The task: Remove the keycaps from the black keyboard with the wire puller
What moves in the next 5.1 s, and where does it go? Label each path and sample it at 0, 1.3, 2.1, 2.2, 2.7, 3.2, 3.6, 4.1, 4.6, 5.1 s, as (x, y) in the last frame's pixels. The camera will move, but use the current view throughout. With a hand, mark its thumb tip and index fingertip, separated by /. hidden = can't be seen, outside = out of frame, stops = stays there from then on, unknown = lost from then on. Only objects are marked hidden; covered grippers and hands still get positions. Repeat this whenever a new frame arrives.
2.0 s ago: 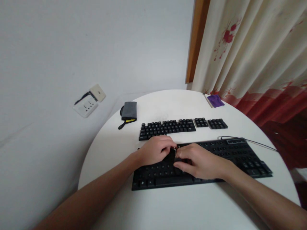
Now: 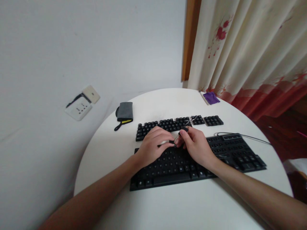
wire keycap puller with black handle: (183, 130) (193, 123) (183, 154) (184, 157) (178, 156) (178, 147) (183, 132) (183, 131) (185, 127) (200, 115)
small black keycap: (172, 142) (161, 135) hidden hidden hidden hidden hidden hidden hidden hidden
small black keycap: hidden (182, 169) (182, 169) (182, 169) (180, 165) (179, 161) (175, 144) (176, 144) (175, 146) (167, 133)
left hand: (174, 144)/(175, 141) (166, 136)/(167, 125) (173, 148)/(175, 150) (174, 150)/(176, 152) (174, 150)/(176, 153) (174, 149)/(174, 152) (176, 147)/(177, 141) (176, 146)/(179, 143) (177, 147)/(179, 145) (175, 135)/(174, 133)
right hand: (179, 129)/(179, 140) (188, 122)/(186, 133) (180, 161)/(187, 166) (181, 166)/(186, 170) (178, 163)/(186, 167) (177, 152)/(181, 159) (179, 134)/(180, 142) (179, 132)/(180, 140) (182, 128)/(183, 138) (195, 115)/(190, 124)

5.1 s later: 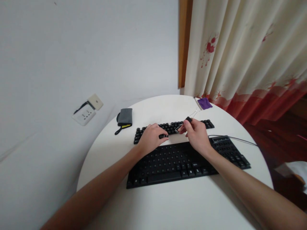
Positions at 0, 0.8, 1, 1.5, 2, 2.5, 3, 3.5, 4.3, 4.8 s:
wire keycap puller with black handle: (189, 119) (189, 119) (189, 120) (188, 120) (182, 127) (177, 153) (176, 157) (174, 149) (178, 131) (179, 130)
small black keycap: hidden hidden hidden hidden (177, 166) (177, 166) (176, 164) (175, 162) (170, 141) (172, 143)
left hand: (169, 139)/(168, 136) (166, 140)/(166, 132) (165, 139)/(166, 130) (164, 139)/(165, 130) (159, 130)/(163, 130) (161, 132)/(165, 133) (162, 133)/(166, 134) (163, 134)/(167, 134) (172, 144)/(172, 139) (173, 145)/(174, 142)
right hand: (184, 120)/(181, 128) (185, 119)/(182, 127) (184, 119)/(181, 127) (183, 120)/(180, 128) (177, 129)/(181, 139) (177, 158)/(189, 163) (178, 164)/(184, 166) (171, 154)/(179, 161) (172, 133)/(174, 140) (174, 131)/(175, 139)

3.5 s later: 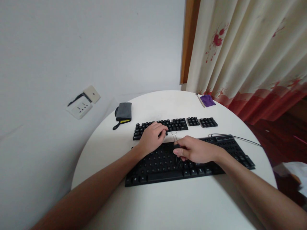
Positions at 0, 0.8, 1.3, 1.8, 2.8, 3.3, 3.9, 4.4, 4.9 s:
wire keycap puller with black handle: (177, 147) (181, 128) (182, 127) (191, 120) (194, 117) (194, 116) (196, 116) (185, 146) (186, 159)
small black keycap: (178, 160) (172, 138) (174, 140) (166, 132) (168, 132) (167, 132) (168, 132) hidden hidden
left hand: (164, 130)/(169, 131) (174, 142)/(174, 136) (175, 142)/(176, 139) (174, 136)/(174, 133) (171, 135)/(172, 127) (169, 135)/(172, 126) (169, 135)/(173, 127) (169, 130)/(173, 130) (169, 130)/(173, 132)
right hand: (174, 152)/(182, 159) (175, 129)/(177, 137) (177, 128)/(178, 136) (186, 118)/(183, 128) (187, 116)/(185, 126) (187, 116)/(185, 125) (189, 116)/(184, 125) (182, 152)/(192, 160) (188, 163)/(198, 166)

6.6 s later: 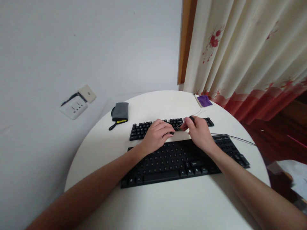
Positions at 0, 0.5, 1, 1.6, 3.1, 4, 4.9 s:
wire keycap puller with black handle: (191, 119) (201, 113) (201, 113) (191, 119) (183, 130) (185, 123) (206, 108)
small black keycap: hidden hidden hidden hidden (178, 144) (175, 133) (173, 128)
left hand: (174, 135)/(176, 133) (174, 138)/(173, 137) (171, 136)/(171, 123) (170, 135)/(170, 122) (171, 131)/(175, 130) (175, 135)/(176, 132) (180, 132)/(179, 129)
right hand: (185, 117)/(183, 127) (194, 109)/(189, 119) (194, 109)/(189, 120) (183, 119)/(185, 129) (178, 134)/(182, 143) (178, 123)/(177, 131) (200, 106)/(194, 116)

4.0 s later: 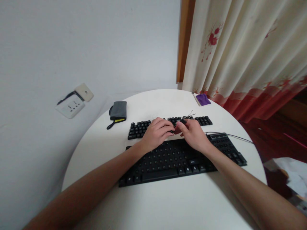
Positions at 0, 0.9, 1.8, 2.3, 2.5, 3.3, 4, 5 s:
wire keycap puller with black handle: (183, 121) (205, 107) (204, 106) (203, 108) (204, 107) (199, 109) (189, 117) (187, 117)
left hand: (174, 134)/(175, 131) (178, 131)/(178, 128) (174, 134)/(175, 122) (173, 133)/(175, 121) (174, 129)/(175, 121) (204, 168)/(204, 162) (203, 169)/(204, 162) (201, 167)/(201, 161)
right hand: (176, 122)/(175, 130) (198, 105)/(193, 114) (198, 104)/(191, 114) (196, 105)/(190, 115) (197, 104)/(191, 115) (194, 107)/(189, 116) (183, 116)/(181, 124) (181, 116)/(180, 126)

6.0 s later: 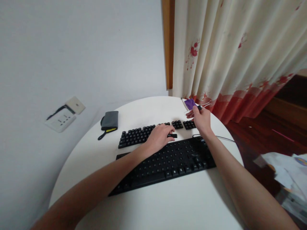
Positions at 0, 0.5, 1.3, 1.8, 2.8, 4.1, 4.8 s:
wire keycap puller with black handle: (199, 108) (197, 108) (195, 109) (195, 109) (200, 128) (208, 140) (209, 147)
left hand: (175, 139)/(175, 133) (173, 140)/(172, 138) (170, 137)/(169, 128) (170, 135)/(169, 127) (163, 129)/(169, 128) (197, 161)/(197, 147) (199, 160)/(200, 159)
right hand: (193, 105)/(189, 113) (191, 106)/(187, 115) (190, 107)/(185, 115) (190, 107)/(186, 116) (195, 132)/(196, 136) (203, 142)/(201, 149) (204, 146)/(203, 154)

